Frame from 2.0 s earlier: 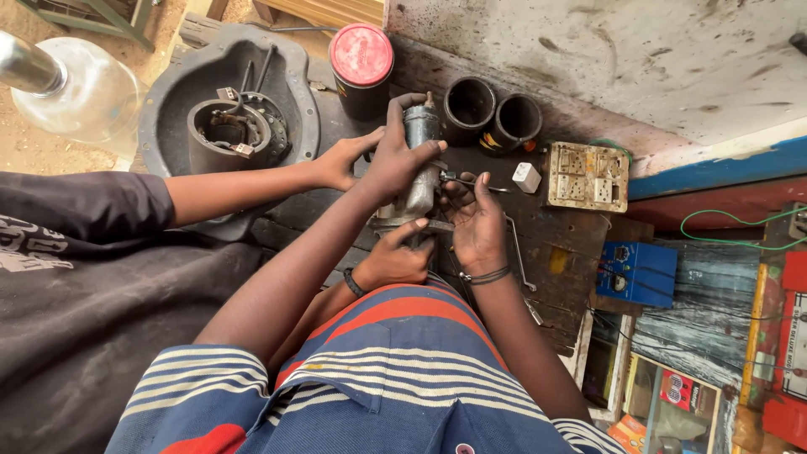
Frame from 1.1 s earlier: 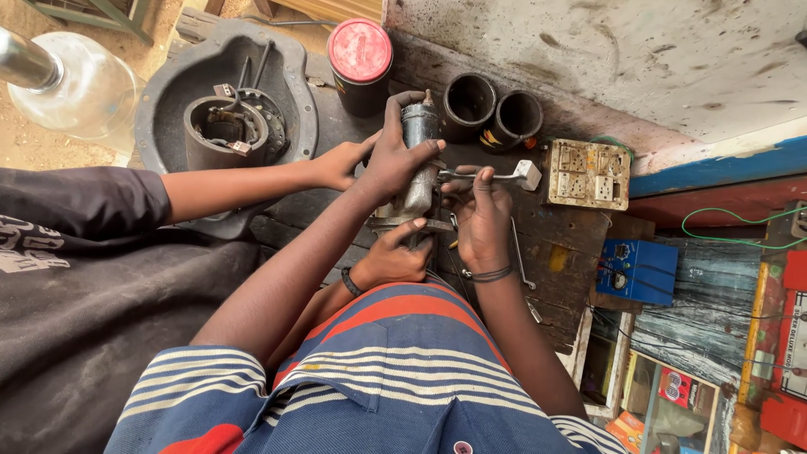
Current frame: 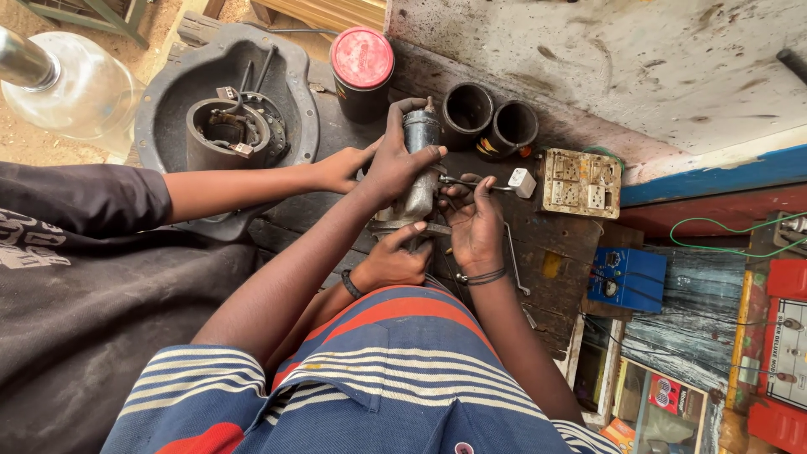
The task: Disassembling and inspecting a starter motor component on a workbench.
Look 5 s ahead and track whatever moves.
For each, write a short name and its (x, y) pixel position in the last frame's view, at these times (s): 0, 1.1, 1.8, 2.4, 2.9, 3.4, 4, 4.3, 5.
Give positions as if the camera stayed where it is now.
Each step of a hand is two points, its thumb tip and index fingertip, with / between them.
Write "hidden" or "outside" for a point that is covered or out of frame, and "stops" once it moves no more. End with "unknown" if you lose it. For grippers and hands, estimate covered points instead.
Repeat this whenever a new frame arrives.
small open-ended steel spanner: (479, 185) (466, 175) (479, 185) (481, 183) (473, 185) (475, 190) (478, 184) (471, 185) (460, 182)
right hand: (493, 177)/(466, 178) (453, 170)/(454, 177) (491, 176)/(464, 178) (485, 174)/(460, 176) (457, 173)/(452, 177) (462, 181)/(456, 183) (483, 178)/(460, 180) (484, 178)/(457, 180) (476, 173)/(453, 179)

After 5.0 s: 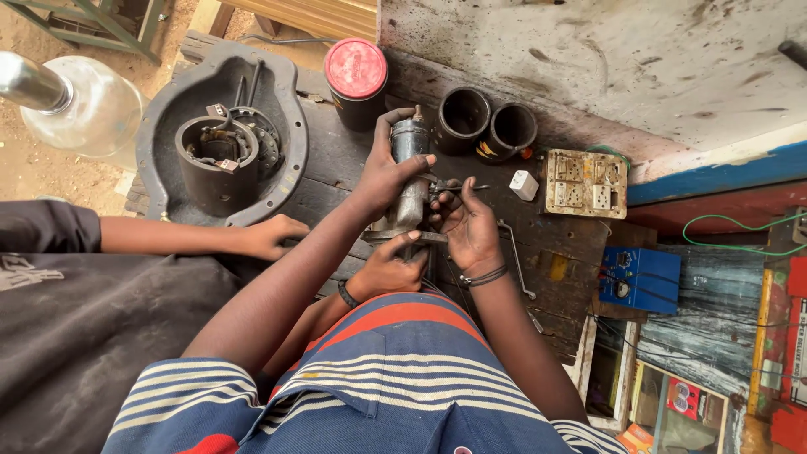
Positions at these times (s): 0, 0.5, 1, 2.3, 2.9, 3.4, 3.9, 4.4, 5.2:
small open-ended steel spanner: (460, 188) (476, 185) (476, 185) (477, 195) (472, 192) (456, 189) (445, 191) (467, 193) (473, 192)
right hand: (475, 179)/(452, 186) (485, 177)/(462, 183) (483, 178)/(459, 183) (483, 188)/(464, 189) (481, 184)/(459, 187) (466, 181)/(449, 190) (458, 183)/(448, 191) (475, 184)/(459, 190) (481, 184)/(458, 188)

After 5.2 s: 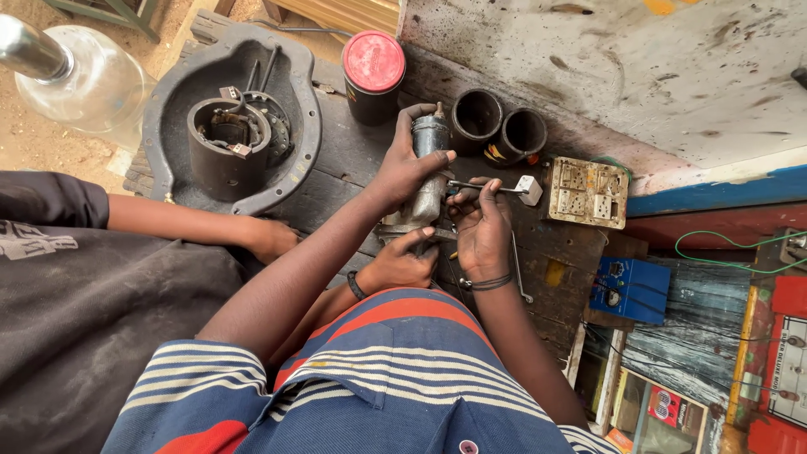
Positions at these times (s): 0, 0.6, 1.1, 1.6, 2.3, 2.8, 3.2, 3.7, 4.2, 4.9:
metal starter motor housing with solenoid: (429, 177) (428, 176) (428, 179) (430, 203) (415, 173) (426, 164) (424, 171) (416, 180) stops
small open-ended steel spanner: (488, 188) (489, 189) (489, 186) (537, 213) (487, 228) (476, 194) (471, 194) (466, 194) (493, 176) (469, 201)
left hand: (451, 157)/(433, 108) (450, 157)/(432, 107) (449, 159)/(429, 110) (457, 178)/(438, 128) (434, 154)/(424, 102) (439, 149)/(420, 96) (453, 195)/(442, 139) (450, 197)/(430, 144) (461, 198)/(433, 144) (460, 196)/(437, 149)
right hand: (497, 180)/(474, 182) (493, 182)/(473, 183) (489, 177)/(473, 187) (542, 202)/(510, 198) (499, 228)/(489, 211) (468, 194)/(464, 181) (462, 193)/(459, 183) (477, 202)/(456, 179) (498, 191)/(472, 177) (459, 202)/(455, 192)

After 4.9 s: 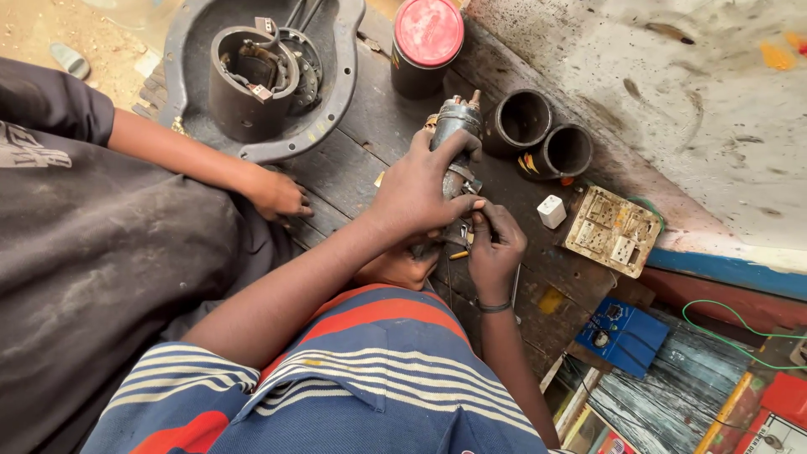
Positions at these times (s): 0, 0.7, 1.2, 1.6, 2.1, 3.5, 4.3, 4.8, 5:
small open-ended steel spanner: (487, 212) (489, 207) (493, 205) (498, 206) (539, 188) (502, 220) (498, 213) stops
right hand: (476, 211)/(475, 199) (481, 205)/(478, 192) (487, 202)/(481, 190) (499, 210)/(483, 189) (549, 199)/(522, 177) (495, 218)/(490, 205) (484, 210)/(484, 199) (476, 205)/(477, 200) (476, 205)/(478, 199)

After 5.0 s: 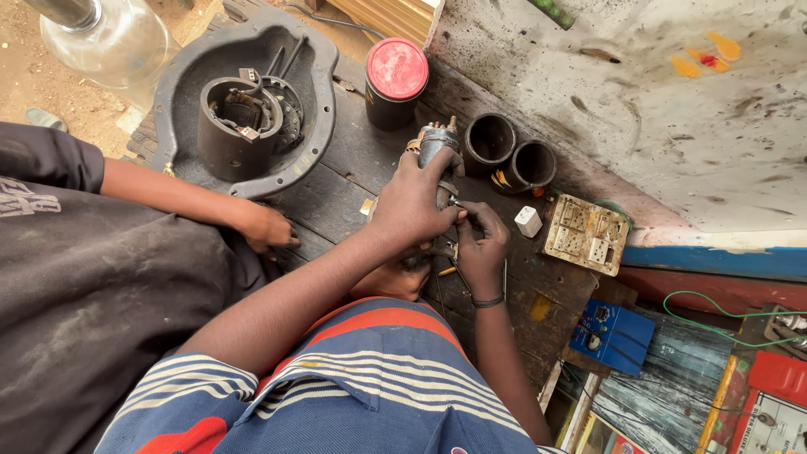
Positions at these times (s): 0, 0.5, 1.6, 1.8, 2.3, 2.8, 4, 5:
small open-ended steel spanner: (473, 217) (477, 216) (483, 212) (483, 212) (492, 205) (487, 219) (487, 213) (487, 204)
right hand: (455, 211)/(456, 205) (462, 210)/(463, 201) (476, 214)/(466, 196) (474, 214)/(466, 195) (493, 218)/(474, 200) (479, 219)/(474, 204) (482, 215)/(469, 197) (483, 212)/(472, 205)

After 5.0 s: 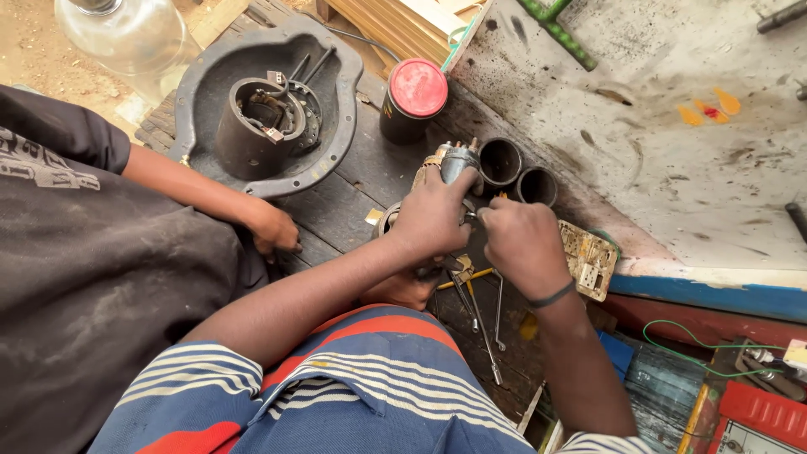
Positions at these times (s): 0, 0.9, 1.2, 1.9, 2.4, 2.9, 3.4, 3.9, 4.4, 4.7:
metal starter motor housing with solenoid: (440, 208) (443, 210) (447, 208) (445, 210) (444, 210) (440, 208) (451, 203) (457, 200) (451, 198) (446, 198)
small open-ended steel spanner: (499, 221) (498, 234) (492, 237) (493, 234) (496, 233) (497, 231) (467, 295) (491, 274) stops
left hand: (466, 228)/(470, 176) (476, 233)/(473, 181) (472, 228)/(478, 183) (480, 237)/(475, 183) (484, 243)/(472, 184) (482, 238)/(473, 182) (479, 217)/(476, 169) (478, 224)/(480, 181) (449, 222)/(470, 182) (449, 228)/(469, 180)
right hand: (495, 228)/(485, 221) (489, 232)/(488, 219) (481, 234)/(479, 222) (485, 234)/(480, 219) (493, 238)/(482, 214) (489, 235)/(480, 223) (464, 303)/(468, 288) (482, 286)/(486, 278) (451, 287)/(461, 281) (464, 294)/(473, 291)

